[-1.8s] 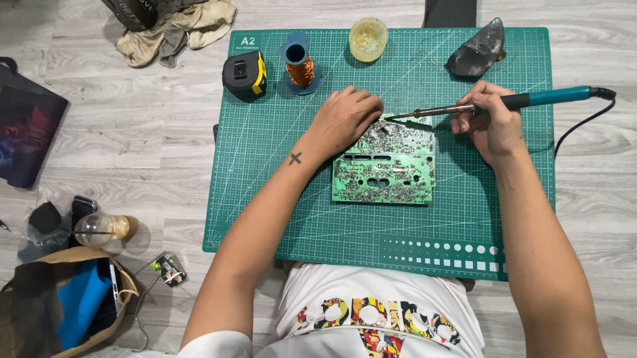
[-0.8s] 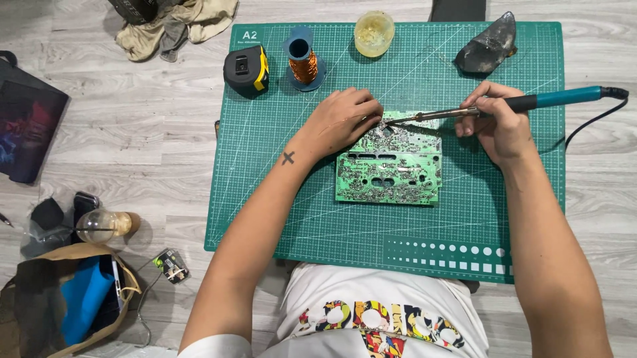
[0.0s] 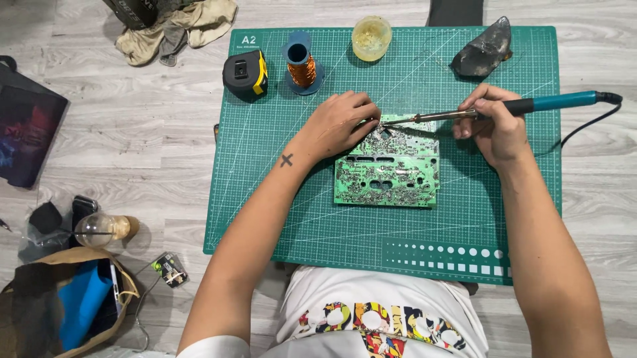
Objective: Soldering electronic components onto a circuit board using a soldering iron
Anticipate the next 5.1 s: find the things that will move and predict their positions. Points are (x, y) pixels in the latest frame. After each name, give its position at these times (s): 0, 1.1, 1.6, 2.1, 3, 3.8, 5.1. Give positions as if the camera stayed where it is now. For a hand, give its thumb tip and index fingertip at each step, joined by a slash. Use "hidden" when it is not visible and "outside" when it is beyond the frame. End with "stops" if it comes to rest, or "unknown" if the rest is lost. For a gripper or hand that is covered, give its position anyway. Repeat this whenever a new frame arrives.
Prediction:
teal-handled soldering iron: (492, 110) (498, 108) (493, 111) (495, 110) (493, 111) (482, 119) (470, 124)
left hand: (376, 120)/(373, 117) (374, 131)/(372, 130) (373, 141)/(370, 139) (374, 141)/(372, 140) (370, 133)/(368, 131) (357, 133)/(361, 131) (358, 137)/(357, 139)
right hand: (480, 105)/(469, 105) (487, 102)/(478, 102) (484, 105)/(473, 105) (485, 105)/(475, 106) (483, 108)/(472, 106) (467, 116)/(459, 116) (456, 118)/(443, 118)

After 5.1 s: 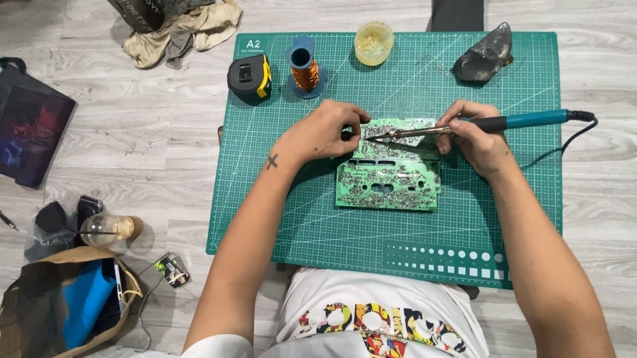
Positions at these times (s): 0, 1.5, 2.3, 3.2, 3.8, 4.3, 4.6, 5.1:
teal-handled soldering iron: (467, 127) (466, 125) (461, 123) (463, 120) (466, 118) (471, 118) (472, 119) (475, 114)
right hand: (453, 122)/(440, 122) (455, 118)/(442, 119) (446, 116)/(436, 119) (454, 115)/(441, 117) (458, 113)/(444, 116) (447, 115)/(442, 113) (444, 115)/(444, 116) (450, 108)/(449, 114)

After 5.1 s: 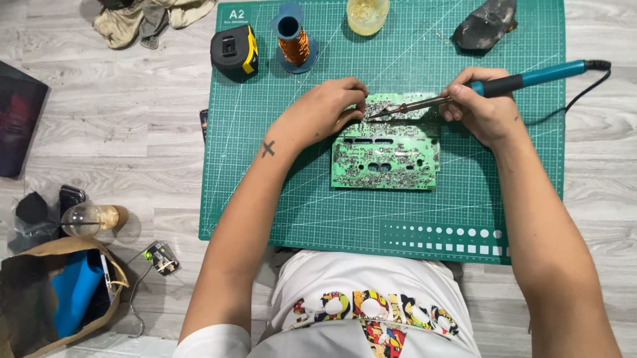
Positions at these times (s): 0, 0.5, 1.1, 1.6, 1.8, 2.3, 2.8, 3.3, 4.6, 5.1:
left hand: (361, 115)/(354, 115) (363, 118)/(356, 117) (367, 115)/(370, 109) (364, 110)/(364, 105) (364, 109)/(366, 105) (366, 111)/(367, 106) (375, 121)/(375, 112) (372, 120)/(373, 113) (365, 119)/(370, 115) (361, 111)/(367, 104)
right hand: (450, 84)/(449, 92) (442, 85)/(443, 93) (438, 87)/(441, 94) (437, 88)/(438, 94) (447, 85)/(447, 90) (447, 83)/(451, 89) (465, 79)/(468, 87) (456, 85)/(460, 92) stops

